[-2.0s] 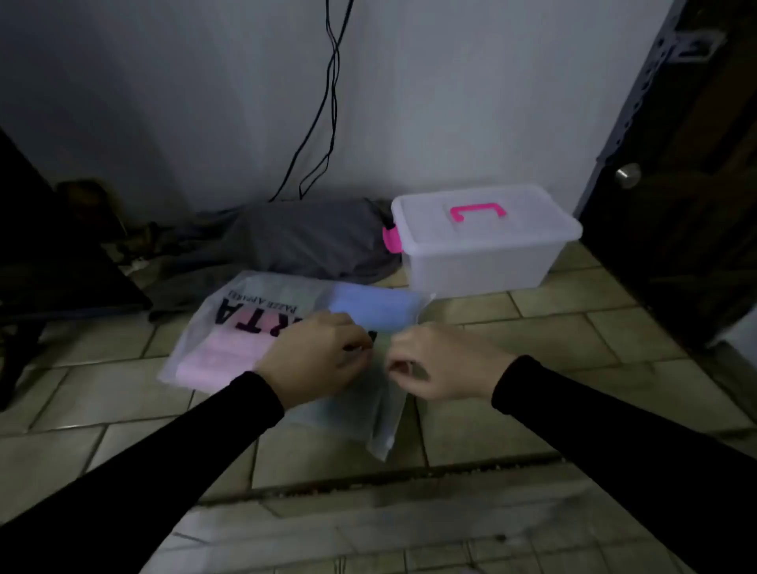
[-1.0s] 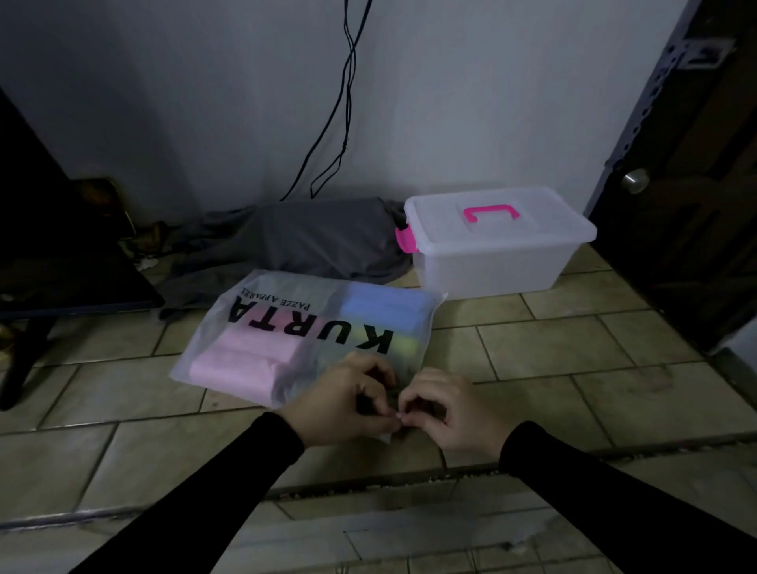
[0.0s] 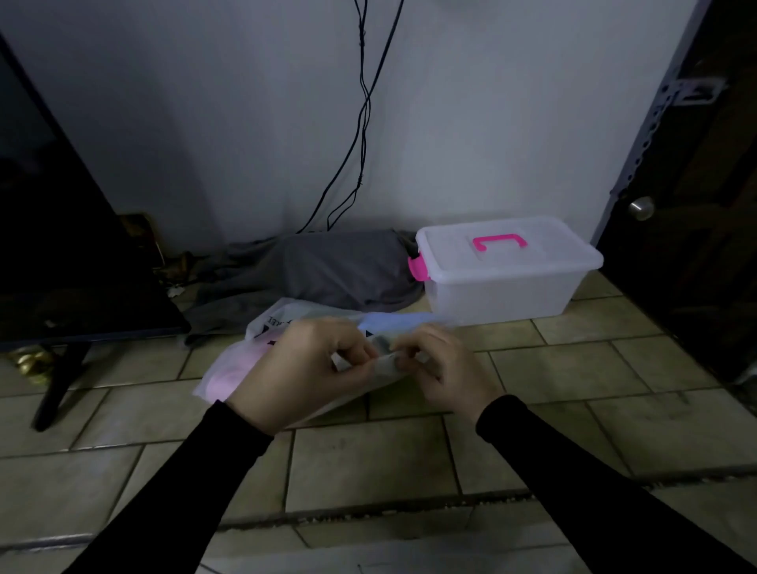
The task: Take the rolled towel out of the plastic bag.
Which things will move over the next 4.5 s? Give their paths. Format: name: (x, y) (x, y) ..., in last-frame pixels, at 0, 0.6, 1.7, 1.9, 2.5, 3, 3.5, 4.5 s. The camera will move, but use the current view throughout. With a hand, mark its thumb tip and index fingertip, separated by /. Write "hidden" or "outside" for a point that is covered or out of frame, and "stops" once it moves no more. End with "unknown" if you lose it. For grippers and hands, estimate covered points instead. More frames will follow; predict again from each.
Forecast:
translucent printed plastic bag: (317, 355) (327, 354) (345, 383) stops
loosely rolled blue towel: hidden hidden hidden hidden hidden hidden (459, 349) (524, 363)
lime green rolled towel: hidden hidden hidden hidden hidden hidden (465, 379) (498, 401)
left hand: (383, 357)/(364, 370) (379, 366)/(366, 377) (317, 349)/(283, 330) (304, 344)/(247, 344) (324, 344)/(290, 339) (350, 354)/(311, 349) (349, 357)/(306, 367) (353, 362)/(306, 364)
right hand: (403, 355)/(398, 352) (449, 332)/(449, 337) (463, 354)/(454, 376) (452, 350)/(455, 367) (448, 355)/(447, 362) (439, 379)/(446, 369) (450, 379)/(456, 385) (482, 418)/(491, 377)

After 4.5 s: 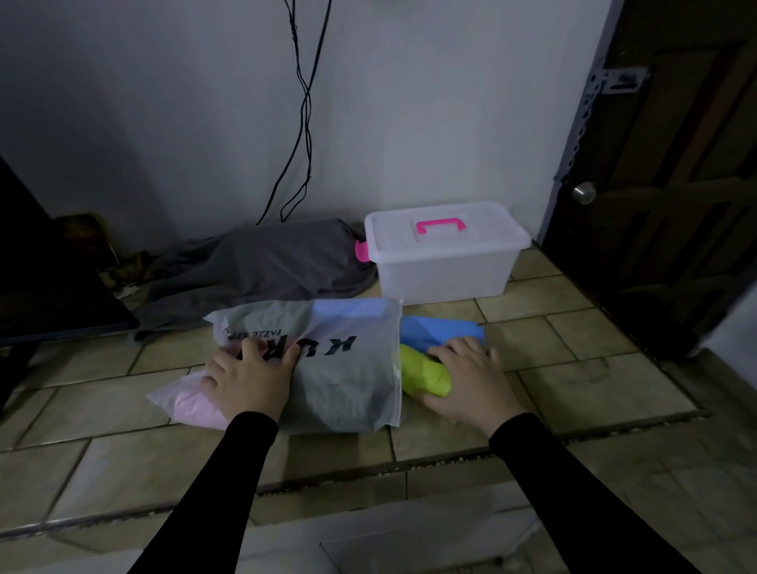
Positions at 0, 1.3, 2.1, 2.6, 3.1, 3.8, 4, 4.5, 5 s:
loosely rolled blue towel: (440, 334) (500, 285) stops
lime green rolled towel: (426, 373) (504, 319) stops
dark green rolled towel: hidden (369, 365) (450, 334) (450, 319) stops
dark green rolled towel: hidden (339, 395) (339, 395) (351, 392) (358, 396) (436, 349) (436, 340) (455, 356) (455, 356)
left hand: (297, 347)/(254, 352) (278, 352)/(255, 367) (282, 346)/(256, 366) (282, 347)/(255, 370) (284, 346)/(258, 369) (285, 347)/(256, 370) (280, 352)/(255, 366) (273, 352)/(257, 360) (282, 350)/(259, 368)
right hand: (418, 392)/(429, 353) (380, 377)/(386, 349) (462, 362)/(470, 331) (387, 386)/(381, 372) (367, 415)/(360, 378) (438, 377)/(456, 337) (438, 368)/(457, 330) (375, 334)/(375, 336) (387, 319)/(383, 312)

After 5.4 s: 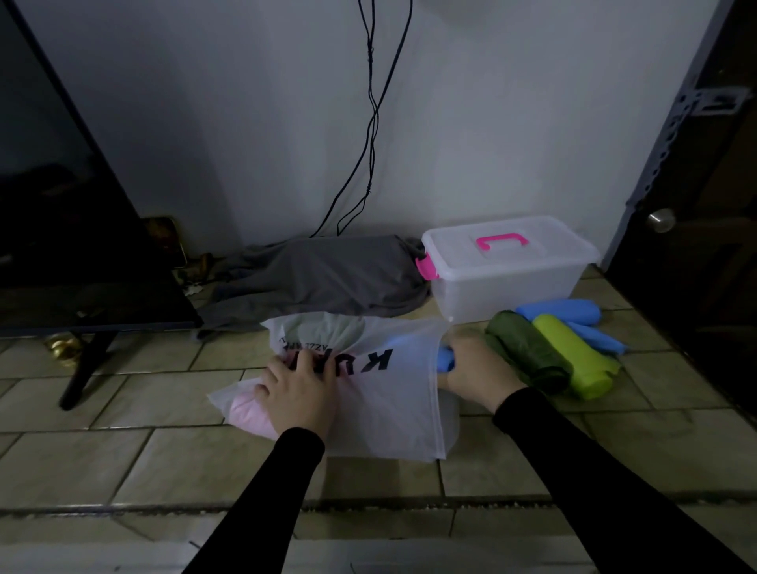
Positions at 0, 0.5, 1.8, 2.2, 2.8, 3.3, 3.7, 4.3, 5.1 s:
translucent printed plastic bag: (345, 386) (347, 385) (368, 383) (355, 357) (332, 384) (336, 382) (334, 380) (334, 372) (333, 370)
blue rolled towel: (420, 352) (524, 343) (539, 354) stops
red rolled towel: hidden hidden hidden hidden hidden (415, 396) (406, 387) (462, 371) (466, 399)
left hand: (335, 360)/(309, 375) (334, 364)/(306, 377) (287, 308)/(277, 339) (285, 247)/(278, 269) (327, 352)/(293, 334) (355, 354)/(308, 344) (345, 367)/(313, 348) (339, 356)/(313, 347) (337, 351)/(316, 345)
right hand: (427, 373)/(443, 368) (523, 358)/(545, 377) (478, 359)/(471, 369) (452, 367)/(448, 368) (403, 351)/(403, 356) (416, 354)/(414, 356) (392, 404)/(395, 372) (465, 391)/(469, 359) (409, 349)/(404, 330)

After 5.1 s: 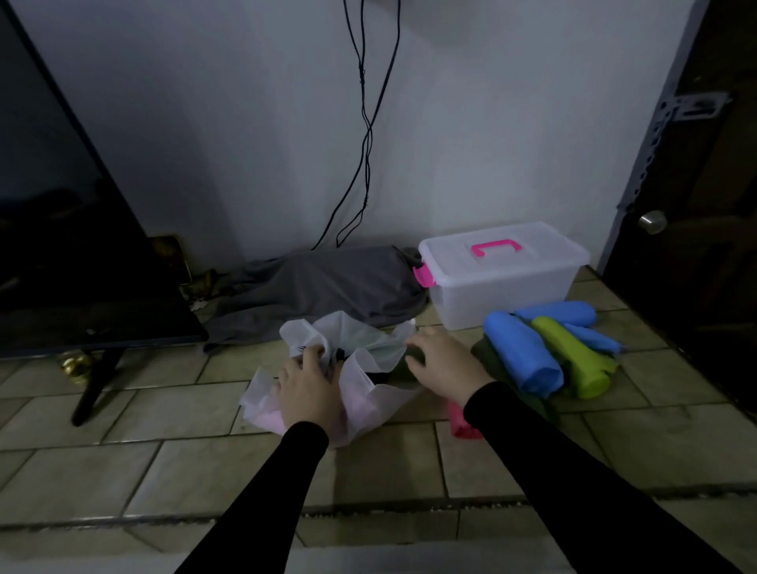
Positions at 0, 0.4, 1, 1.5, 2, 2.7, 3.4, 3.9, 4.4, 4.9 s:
dark green rolled towel: (396, 369) (387, 363) (478, 360) (475, 368) stops
pink rolled towel: hidden hidden hidden hidden (352, 395) (443, 356) (492, 335) (501, 349) stops
left hand: (337, 360)/(317, 355) (333, 356)/(316, 352) (329, 362)/(315, 353) (329, 362)/(314, 352) (308, 364)/(302, 352) (316, 366)/(306, 352) (317, 364)/(306, 354) (309, 354)/(301, 371) (319, 355)/(302, 366) (321, 356)/(302, 369)
right hand: (407, 355)/(402, 337) (387, 382)/(403, 342) (470, 391)/(500, 367) (384, 379)/(380, 374) (361, 397)/(370, 404) (442, 358)/(466, 358) (464, 370)/(488, 329) (365, 384)/(365, 365) (368, 353)/(368, 335) (356, 368)/(369, 361)

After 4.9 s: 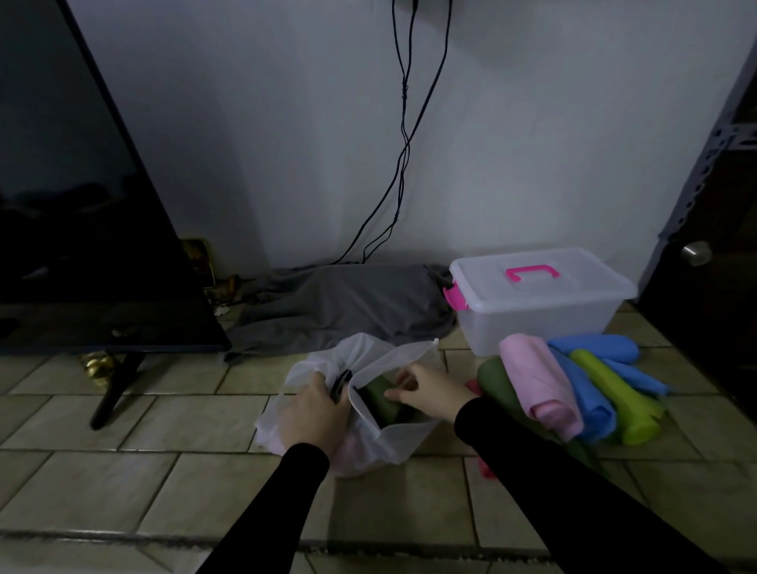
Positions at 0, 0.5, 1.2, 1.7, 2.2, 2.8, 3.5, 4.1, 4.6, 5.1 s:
translucent printed plastic bag: (352, 400) (350, 400) (338, 397) (329, 405) (341, 391) (345, 388) (360, 383) (354, 377) (354, 385) (327, 379)
dark green rolled towel: (386, 400) (400, 401) (459, 424) stops
small pink rolled towel: hidden hidden (337, 457) (337, 457) (337, 457) (363, 441) (381, 426) (370, 420) (409, 403) (468, 394)
left hand: (347, 377)/(326, 389) (349, 378)/(328, 398) (320, 383)/(308, 403) (343, 409)/(292, 389) (314, 410)/(303, 407) (322, 404)/(304, 406) (350, 403)/(330, 407) (319, 415)/(308, 394) (367, 409)/(361, 372) (364, 408)/(350, 380)
right hand: (384, 393)/(395, 385) (400, 429)/(416, 394) (454, 440)/(464, 399) (386, 419)/(398, 433) (372, 437)/(379, 428) (380, 455)/(386, 427) (378, 428)/(375, 432) (366, 436)/(368, 396) (398, 395)/(406, 386) (466, 425)/(481, 396)

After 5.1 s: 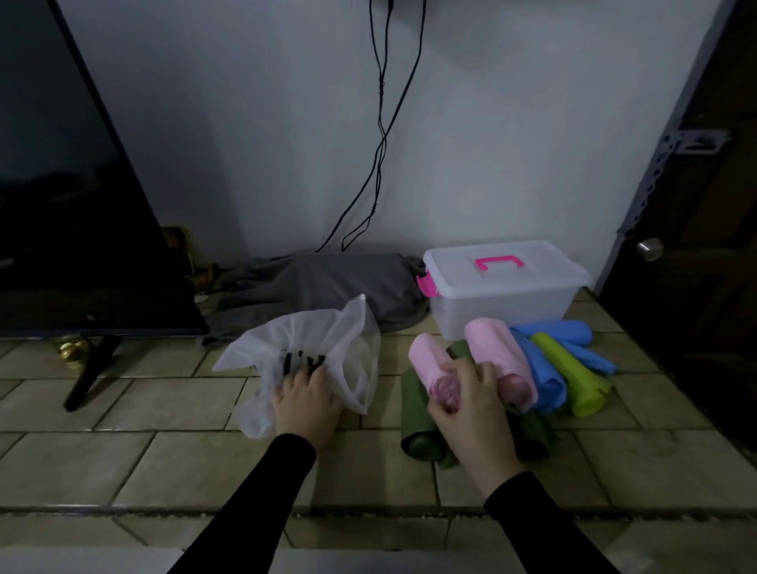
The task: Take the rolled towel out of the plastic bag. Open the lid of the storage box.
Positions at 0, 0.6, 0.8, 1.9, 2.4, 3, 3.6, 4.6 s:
translucent printed plastic bag: (305, 365) (293, 364) (288, 370) (268, 364) stops
box lid with pink handle: (505, 267) (505, 267) (505, 267) (505, 267) (500, 265) (496, 259) (631, 222) (678, 399)
small pink rolled towel: (434, 369) (407, 380) (405, 377) (420, 383) stops
left hand: (338, 386)/(325, 360) (323, 384)/(323, 358) (341, 387)/(347, 358) (461, 278)/(448, 272) (447, 281)/(432, 272) (441, 269)/(426, 250) (594, 227)/(601, 188) (663, 438)/(654, 428)
right hand: (431, 397)/(445, 371) (400, 407)/(420, 375) (397, 405)/(417, 373) (537, 275)/(544, 273) (554, 273)/(560, 275) (547, 269)/(560, 256) (672, 220)/(627, 246) (660, 371)/(691, 373)

